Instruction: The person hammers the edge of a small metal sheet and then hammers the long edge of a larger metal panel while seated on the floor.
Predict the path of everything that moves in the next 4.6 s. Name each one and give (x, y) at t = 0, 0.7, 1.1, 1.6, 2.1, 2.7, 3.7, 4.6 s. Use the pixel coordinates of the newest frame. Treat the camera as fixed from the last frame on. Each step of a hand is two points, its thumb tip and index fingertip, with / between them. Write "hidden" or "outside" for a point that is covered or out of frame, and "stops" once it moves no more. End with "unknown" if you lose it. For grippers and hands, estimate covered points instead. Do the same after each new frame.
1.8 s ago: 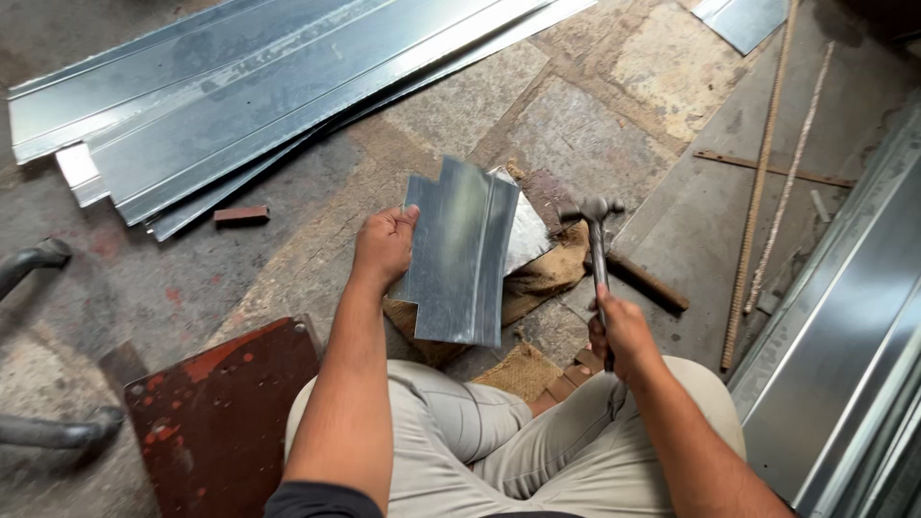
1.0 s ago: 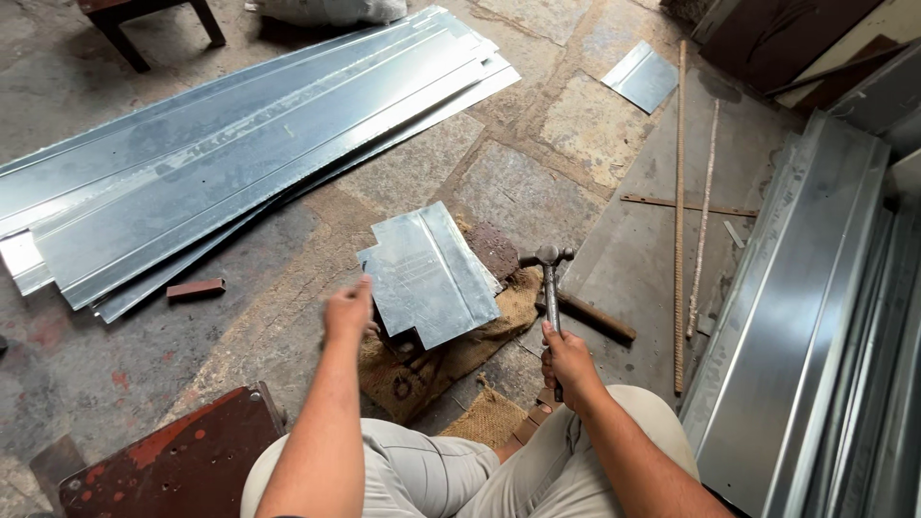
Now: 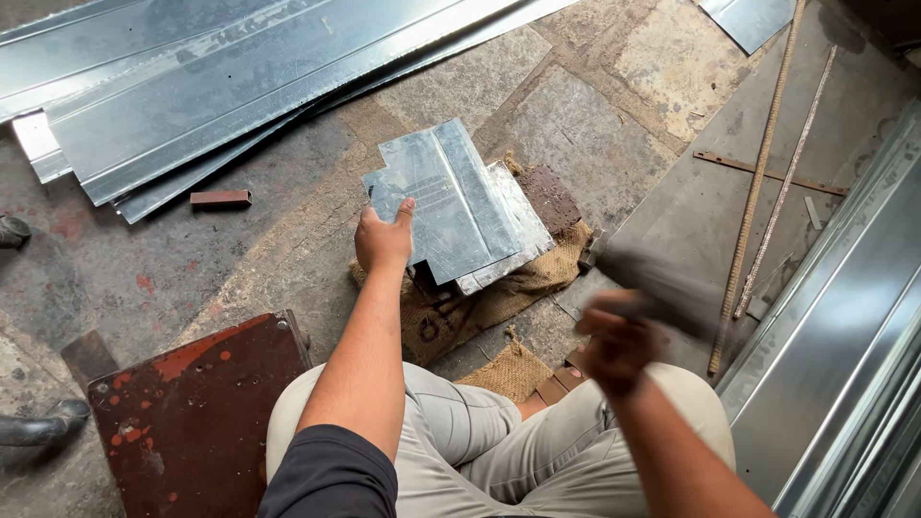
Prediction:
small notched metal sheet: (439, 201) (441, 204) (448, 209) (455, 211) (458, 221) (457, 220) (457, 228) (455, 233)
metal-handled ball-peen hammer: (640, 305) (523, 279) (699, 241) (621, 275) (566, 251) (634, 249) (522, 251) (724, 275)
left hand: (414, 202)/(375, 214) (417, 204)/(387, 220) (419, 208)/(391, 223) (424, 207)/(391, 210) (427, 216)/(403, 219) (426, 214)/(400, 221) (429, 221)/(396, 225) (427, 228)/(402, 226)
right hand: (610, 294)/(611, 287) (530, 302)/(537, 285) (648, 275)/(652, 258) (589, 297)/(583, 301) (563, 287)/(564, 289) (597, 278)/(596, 275) (537, 276)/(535, 282) (690, 308)/(640, 276)

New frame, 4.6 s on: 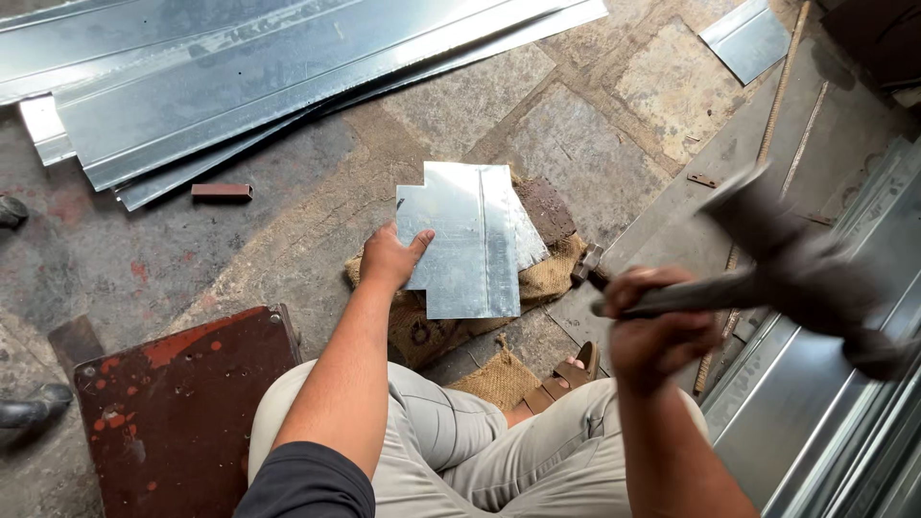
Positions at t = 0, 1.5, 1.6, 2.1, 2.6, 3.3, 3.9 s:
small notched metal sheet: (460, 240) (456, 253) (456, 259) (456, 257) (452, 268) (457, 269) (455, 276)
metal-handled ball-peen hammer: (727, 291) (539, 236) (587, 230) (559, 222) (540, 236) (594, 199) (536, 224)
left hand: (433, 234)/(408, 231) (435, 253)/(403, 241) (434, 253)/(405, 247) (434, 257)/(403, 244) (431, 260)/(403, 255) (433, 268)/(405, 264) (433, 275)/(404, 268)
right hand: (693, 322)/(645, 288) (552, 258)/(546, 258) (597, 263)/(582, 258) (564, 249)/(557, 253) (543, 267)/(542, 279) (592, 241)/(577, 247) (539, 251)/(542, 246)

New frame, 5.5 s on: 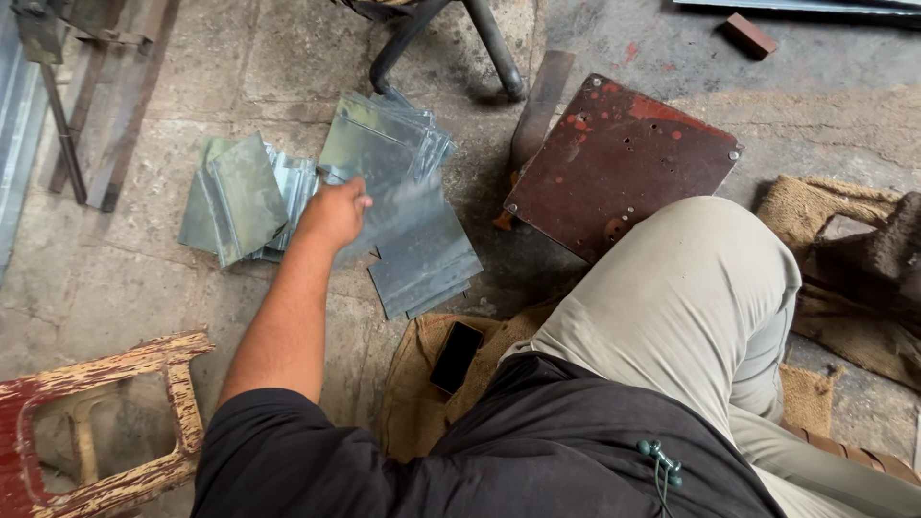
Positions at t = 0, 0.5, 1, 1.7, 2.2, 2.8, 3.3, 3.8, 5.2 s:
small notched metal sheet: (403, 227) (403, 250) hidden hidden hidden hidden hidden hidden hidden
left hand: (368, 196)/(360, 194) (423, 325)/(405, 314) (512, 260)/(506, 244) (830, 378)/(820, 365) (755, 325)/(750, 311) (771, 330)/(762, 315) (788, 343)/(779, 329) (764, 345)/(761, 333) outside

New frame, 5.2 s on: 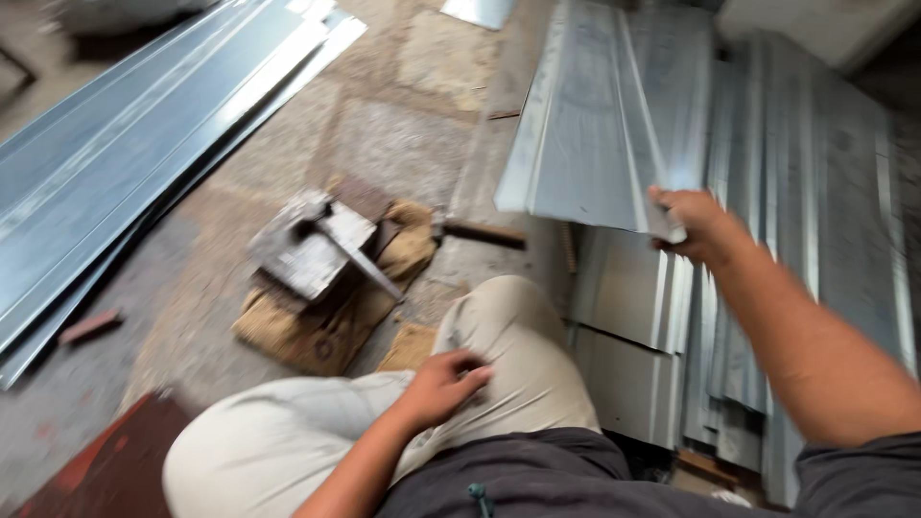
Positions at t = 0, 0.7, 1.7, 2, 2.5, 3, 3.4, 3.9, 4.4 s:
metal-handled ball-peen hammer: (350, 253) hidden (375, 255) (402, 285) (402, 244) (399, 230) (433, 177) (360, 132) (364, 206)
long ribbed metal panel: (590, 108) (454, 136) (428, 109) (414, 125) (405, 112) (382, 94) (373, 97) stops
left hand: (483, 372)/(484, 368) (320, 212)/(336, 228) (265, 175)/(260, 194) (245, 211)/(243, 222) (263, 226)/(248, 255) (267, 227)/(261, 253) (268, 228)/(274, 254) stops
right hand: (653, 187)/(647, 208) (395, 238)/(403, 254) (379, 289)/(382, 290) (414, 311)/(428, 324) (413, 300)/(425, 307) (412, 275)/(414, 265) (420, 229)/(420, 222) (384, 220)/(385, 212) (407, 250)/(404, 237)

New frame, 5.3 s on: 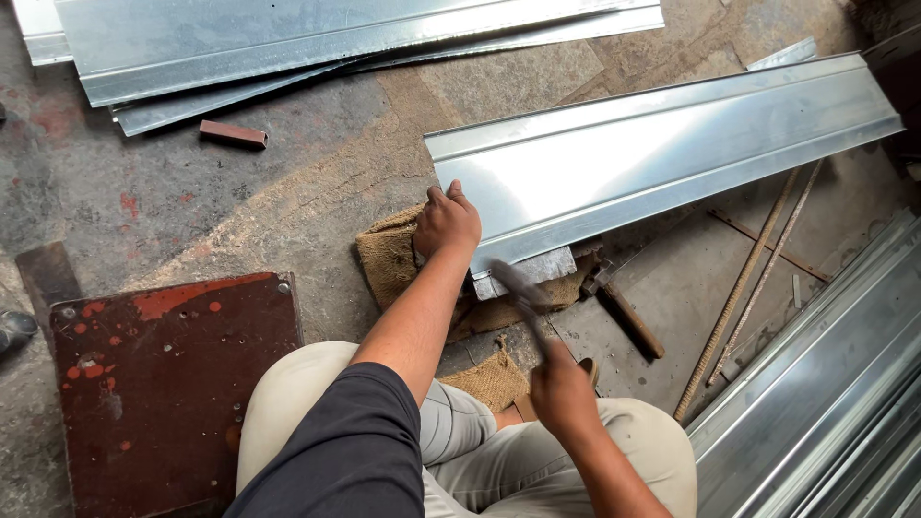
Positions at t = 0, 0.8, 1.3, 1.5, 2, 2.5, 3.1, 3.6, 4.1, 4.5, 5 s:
metal-handled ball-peen hammer: (532, 324) (684, 310) (583, 307) (872, 473) (841, 389) (599, 291) (599, 296) (578, 301) (565, 302) (563, 301) (552, 300)
long ribbed metal panel: (669, 147) (674, 151) (679, 145) (677, 142) (669, 161) (683, 156) (680, 155) (690, 153) (682, 162) (673, 174) (678, 177)
left hand: (455, 184)/(441, 201) (452, 182)/(441, 196) (449, 180)/(440, 194) (447, 178)/(438, 194) (443, 180)/(431, 196) (447, 181)/(435, 195) (440, 185)/(428, 200) (443, 182)/(428, 196) (440, 186)/(425, 200) (435, 185)/(423, 207) (440, 186)/(424, 209)
right hand: (547, 365)/(551, 357) (614, 355)/(624, 348) (581, 360)/(584, 353) (678, 385)/(687, 379) (699, 361)/(692, 355) (597, 344)/(600, 336) (601, 349)/(606, 341) (591, 352)/(598, 339) (571, 350)/(578, 332) (556, 342)/(556, 332) (551, 328)/(549, 336)

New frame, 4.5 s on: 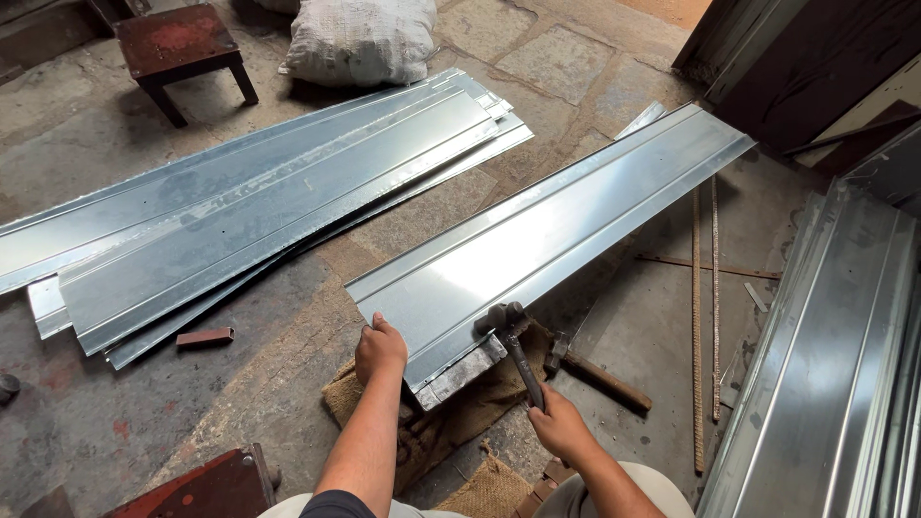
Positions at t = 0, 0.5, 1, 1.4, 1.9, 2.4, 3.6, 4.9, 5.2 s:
metal-handled ball-peen hammer: (524, 368) (511, 371) (514, 370) (519, 368) (515, 368) (704, 381) (507, 351) (659, 380) (498, 339)
long ribbed metal panel: (561, 230) (566, 231) (569, 231) (568, 229) (568, 219) (566, 220) (548, 217) stops
right hand: (533, 409)/(531, 399) (518, 396)/(524, 405) (519, 393)/(525, 409) (521, 392)/(530, 405) (515, 391)/(524, 403) (683, 408)/(626, 388) (522, 389)/(516, 407) (601, 403)/(568, 397) (521, 368)/(528, 394)

